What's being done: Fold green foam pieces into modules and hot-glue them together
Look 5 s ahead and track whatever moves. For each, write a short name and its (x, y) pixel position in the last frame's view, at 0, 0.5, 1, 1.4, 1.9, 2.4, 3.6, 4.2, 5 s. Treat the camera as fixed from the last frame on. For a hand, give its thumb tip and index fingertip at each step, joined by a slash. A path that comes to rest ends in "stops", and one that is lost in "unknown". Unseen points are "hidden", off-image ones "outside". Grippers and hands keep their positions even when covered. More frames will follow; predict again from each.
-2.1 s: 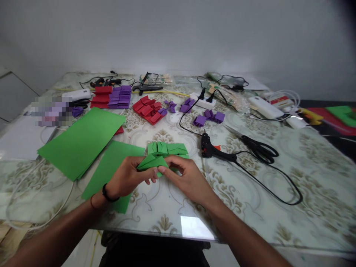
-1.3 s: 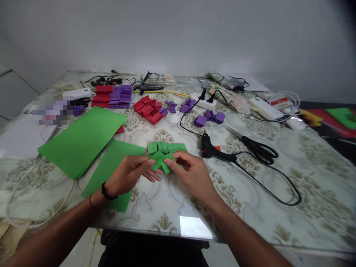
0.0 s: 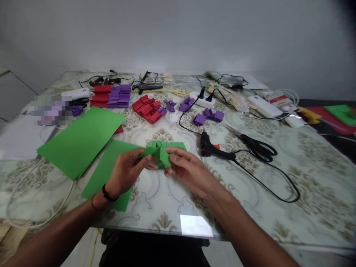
green folded origami piece: (157, 156) (157, 158) (156, 154) (157, 153) (154, 159) (151, 157) (158, 155) (174, 148) (160, 162)
left hand: (155, 156)/(154, 162) (161, 162)/(156, 171) (153, 158)/(150, 154) (159, 167)/(157, 169) (157, 171)/(151, 178) (149, 165)/(138, 173) (149, 164)/(145, 167) (142, 152)/(138, 150) (160, 169)/(158, 177)
right hand: (169, 159)/(163, 152) (161, 158)/(166, 164) (162, 157)/(169, 168) (159, 161)/(166, 166) (158, 175)/(167, 177) (164, 169)/(170, 169) (165, 170)/(168, 172) (176, 161)/(181, 163) (159, 172)/(163, 174)

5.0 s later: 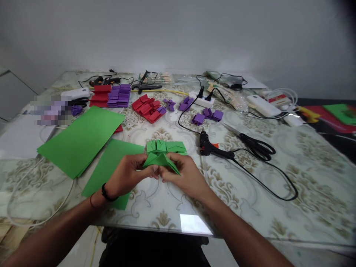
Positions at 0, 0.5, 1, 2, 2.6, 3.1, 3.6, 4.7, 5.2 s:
green folded origami piece: (159, 161) (157, 154) (154, 156) (156, 171) (156, 172) (154, 164) (156, 163) (155, 168) (148, 181)
left hand: (159, 167)/(157, 175) (154, 162)/(151, 172) (152, 162)/(151, 170) (156, 164)/(157, 170) (155, 164)/(154, 172) (152, 156)/(149, 163) (153, 157)/(150, 164) (156, 161)/(157, 167) (156, 174)/(163, 169)
right hand: (158, 171)/(162, 173) (166, 164)/(171, 163) (167, 152)/(165, 162) (159, 166)/(161, 170) (164, 172)/(164, 171) (164, 163)/(166, 164) (165, 160)/(166, 162) (171, 163)/(168, 178) (162, 167)/(155, 170)

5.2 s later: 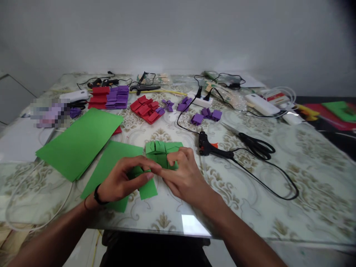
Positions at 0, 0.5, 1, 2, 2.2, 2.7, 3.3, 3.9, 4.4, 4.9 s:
green folded origami piece: (147, 183) (149, 185) (151, 185) (154, 169) (155, 167) (157, 172) stops
left hand: (154, 176)/(162, 171) (160, 185)/(164, 179) (160, 184)/(162, 180) (154, 163)/(154, 153) (155, 161)/(151, 161) (160, 169)/(157, 170) (155, 171)/(156, 173) (153, 168)/(151, 171) stops
right hand: (161, 169)/(154, 171) (159, 174)/(156, 179) (160, 175)/(159, 181) (158, 165)/(160, 167) (159, 165)/(159, 166) (161, 171)/(161, 174) (161, 173)/(163, 176) (165, 169)/(164, 172) (164, 172)/(165, 174) (165, 173)/(167, 176)

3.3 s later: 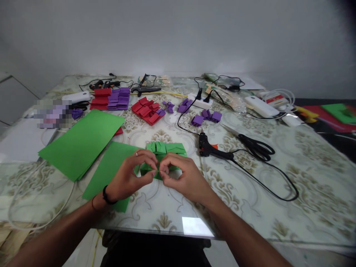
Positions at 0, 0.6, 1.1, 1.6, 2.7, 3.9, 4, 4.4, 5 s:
green folded origami piece: (157, 171) (157, 169) (158, 170) (159, 169) (157, 171) (163, 160) (162, 160) (161, 154) (157, 158)
left hand: (156, 171)/(157, 173) (154, 168)/(152, 171) (153, 169)/(152, 172) (152, 169)/(153, 170) (158, 171)/(155, 174) (155, 164)/(154, 157) (155, 164)/(154, 156) (156, 166)/(147, 174) (155, 166)/(143, 178)
right hand: (162, 173)/(164, 176) (165, 169)/(165, 172) (165, 172)/(165, 174) (166, 173)/(168, 175) (159, 173)/(161, 175) (156, 168)/(161, 156) (159, 164)/(162, 158) (166, 156)/(165, 151) (161, 170)/(160, 160)

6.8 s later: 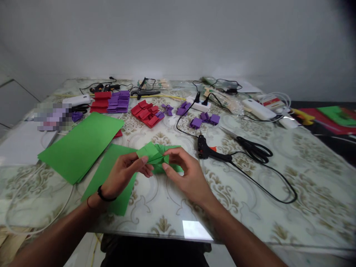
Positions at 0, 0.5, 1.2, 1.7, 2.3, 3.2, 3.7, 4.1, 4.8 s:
green folded origami piece: (155, 156) (158, 168) (155, 165) (160, 167) (158, 166) (155, 164) (153, 164) (154, 165) (151, 164)
left hand: (151, 157)/(150, 168) (154, 169)/(154, 165) (147, 162)/(150, 158) (155, 175)/(157, 170) (153, 179)/(161, 168) (153, 171)/(150, 168) (151, 167)/(149, 162) (154, 171)/(149, 167) (152, 167)/(144, 164)
right hand: (163, 164)/(163, 157) (160, 176)/(158, 170) (167, 164)/(161, 162) (166, 167)/(164, 165) (165, 169)/(163, 165) (161, 170)/(161, 170) (161, 169)/(161, 163) (159, 167)/(160, 168) (159, 168)/(160, 175)

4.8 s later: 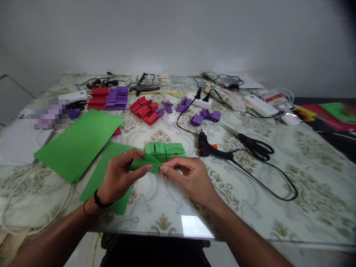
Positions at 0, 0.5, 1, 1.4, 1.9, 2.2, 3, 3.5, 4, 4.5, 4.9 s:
green folded origami piece: (150, 163) (150, 163) (153, 162) (160, 159) (160, 171) (157, 166) (158, 166) (158, 162) (161, 162) (159, 162) (157, 164)
left hand: (152, 166)/(144, 163) (154, 165)/(147, 164) (152, 165)/(140, 171) (150, 162)/(145, 161) (150, 171)/(154, 159) (152, 166)/(155, 163) (150, 168)/(152, 168) (151, 166)/(146, 155) (148, 161)/(146, 156) (147, 160)/(144, 154) (152, 165)/(149, 172)
right hand: (159, 167)/(160, 174) (159, 166)/(160, 169) (158, 166)/(162, 172) (163, 160)/(165, 168) (164, 163)/(157, 164) (165, 163)/(156, 159) (167, 167)/(156, 167) (161, 164)/(162, 157) (164, 162)/(167, 161) (163, 162)/(166, 160) (161, 164)/(162, 161)

